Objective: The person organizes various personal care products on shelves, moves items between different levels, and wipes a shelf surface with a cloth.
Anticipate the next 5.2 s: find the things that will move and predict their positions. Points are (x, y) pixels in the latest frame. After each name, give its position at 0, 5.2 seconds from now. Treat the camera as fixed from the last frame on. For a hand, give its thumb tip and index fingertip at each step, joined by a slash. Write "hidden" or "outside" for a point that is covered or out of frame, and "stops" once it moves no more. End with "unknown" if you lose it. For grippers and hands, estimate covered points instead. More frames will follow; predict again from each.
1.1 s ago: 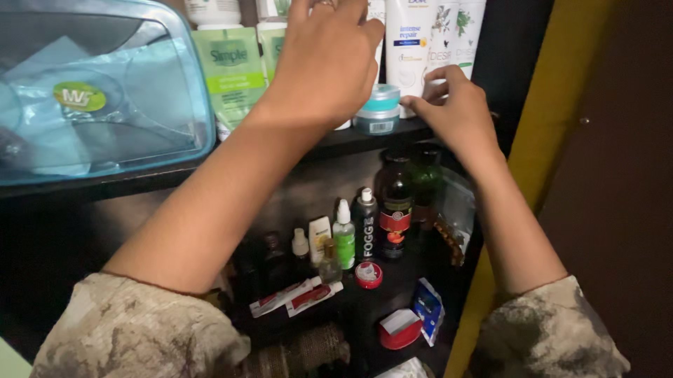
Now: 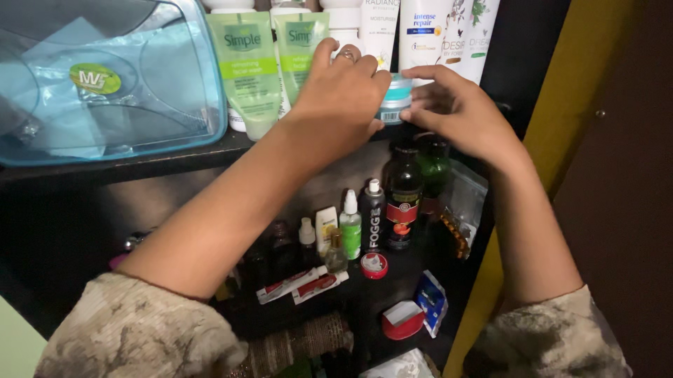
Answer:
right hand: (409, 119)/(405, 80) (396, 128)/(419, 115)

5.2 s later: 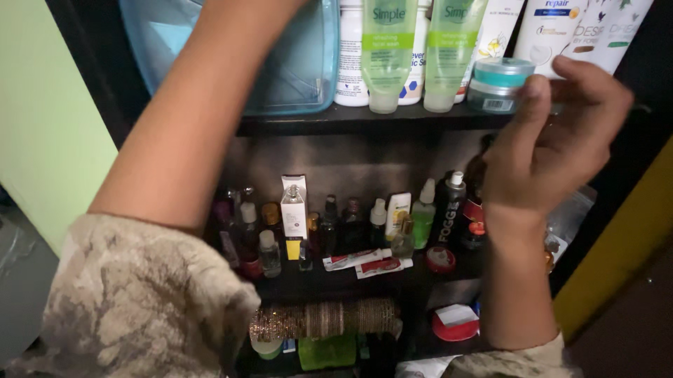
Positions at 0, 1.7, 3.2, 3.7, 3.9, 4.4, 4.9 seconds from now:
stack of gold bangles: (324, 319) (324, 319) (316, 354) (304, 351) stops
right hand: (519, 95)/(550, 82) (470, 186)/(470, 192) (383, 372)/(397, 339) (374, 370)/(383, 342) (369, 373)/(383, 341) (376, 377)/(387, 344) outside/(387, 346)

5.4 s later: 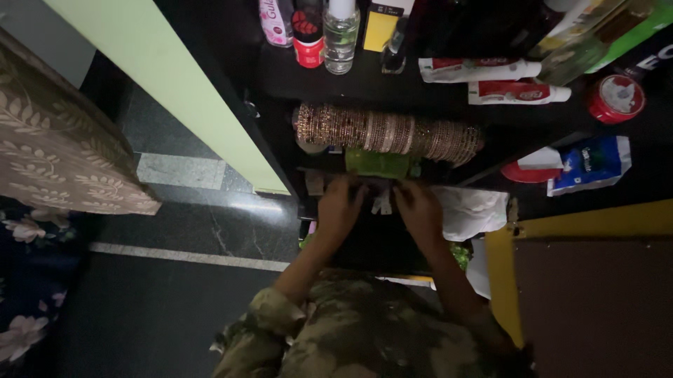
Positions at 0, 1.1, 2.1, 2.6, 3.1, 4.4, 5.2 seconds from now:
left hand: (364, 188)/(352, 180) (370, 188)/(359, 173) (387, 204)/(386, 176) (422, 190)/(424, 156) (428, 181)/(428, 145) (379, 215)/(385, 191) (356, 238)/(361, 216)
right hand: (396, 191)/(399, 181) (418, 175)/(421, 159) (410, 180)/(412, 160) (427, 189)/(431, 169) (432, 190)/(433, 170) (439, 202)/(440, 186) (431, 243)/(425, 222)

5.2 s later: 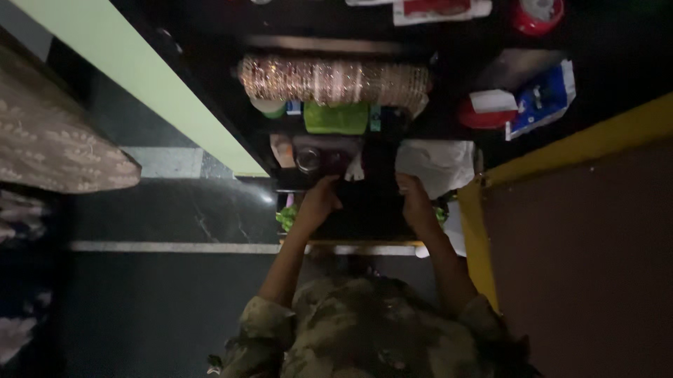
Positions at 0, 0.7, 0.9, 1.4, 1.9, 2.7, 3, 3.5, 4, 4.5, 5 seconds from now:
left hand: (334, 198)/(337, 176) (360, 227)/(361, 202) (366, 209)/(367, 192) (360, 192)/(360, 187) (373, 158)/(373, 153) (370, 163)/(375, 160) (368, 173)/(372, 169) (367, 156)/(371, 148) (361, 161)/(364, 155) (355, 172)/(356, 167) (343, 177)/(352, 169)
right hand: (409, 196)/(400, 175) (388, 202)/(378, 190) (373, 200)/(364, 187) (365, 183)/(365, 177) (364, 182)/(365, 176) (363, 183)/(365, 179) (364, 183)/(366, 180) (360, 186)/(363, 185) (357, 187)/(360, 185) (360, 183)/(360, 180) (370, 168)/(368, 169)

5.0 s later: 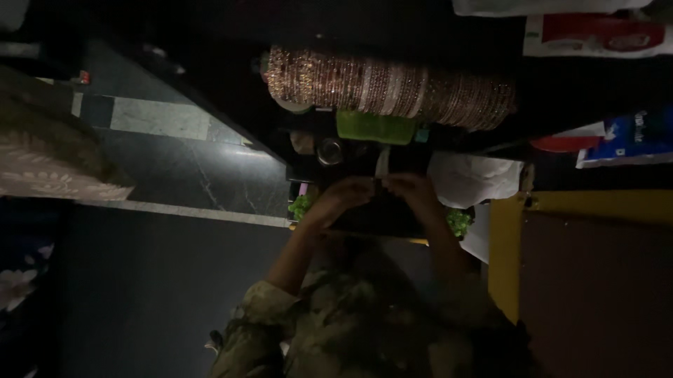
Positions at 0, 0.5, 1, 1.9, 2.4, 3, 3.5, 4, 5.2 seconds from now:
silver hoop earrings: (379, 185) (364, 180) (351, 176) (357, 174) (355, 171) (342, 178) (355, 175) (329, 161) hidden
small round green jar: (296, 121) (296, 121) (296, 121) (296, 121) (296, 121) (296, 121) (296, 121) (296, 121) (304, 137)
round beige jar lid: (294, 105) (294, 105) (294, 105) (294, 105) (294, 105) (294, 105) (294, 105) (294, 105) (298, 123)
left hand: (359, 191)/(370, 181) (354, 194)/(361, 183) (340, 186)/(349, 179) (328, 197)/(357, 176) (308, 189)/(353, 177) (315, 176)/(343, 150) (341, 182)/(351, 155) (326, 170)/(329, 146) (323, 133)/(273, 122)
right hand: (390, 181)/(386, 179) (378, 175)/(372, 165) (374, 170)/(374, 159) (390, 149)/(394, 131) (395, 137)/(398, 117) (361, 158)/(364, 150) (352, 168)/(355, 157) (340, 162)/(335, 158) (379, 175)/(385, 182)

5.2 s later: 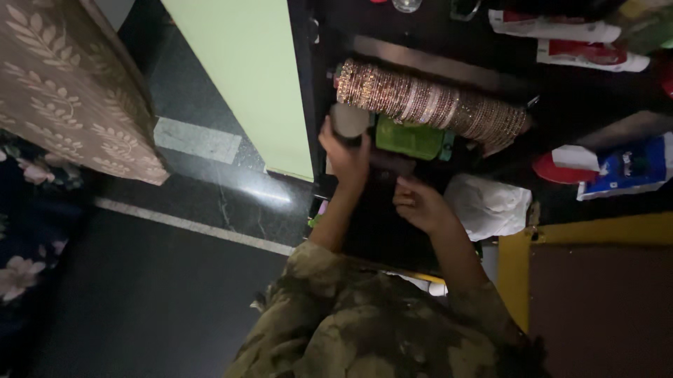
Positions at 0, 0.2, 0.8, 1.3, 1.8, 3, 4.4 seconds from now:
small round green jar: (350, 132) (354, 167) (374, 212) (389, 216) (395, 212) (401, 208) (411, 189)
round beige jar lid: (350, 118) (359, 152) (384, 212) (401, 214) (454, 176) (411, 182) hidden
left hand: (365, 134)/(327, 117) (366, 173)/(333, 138) (395, 220)/(377, 183) (410, 224)/(400, 198) (410, 227)/(395, 185) (418, 226)/(405, 181) (419, 209)/(406, 159)
right hand: (405, 179)/(409, 186) (396, 174)/(398, 173) (365, 174)/(378, 179) (389, 175)/(401, 187) (496, 158)/(481, 179) (414, 208)/(410, 194) (435, 171)/(436, 161)

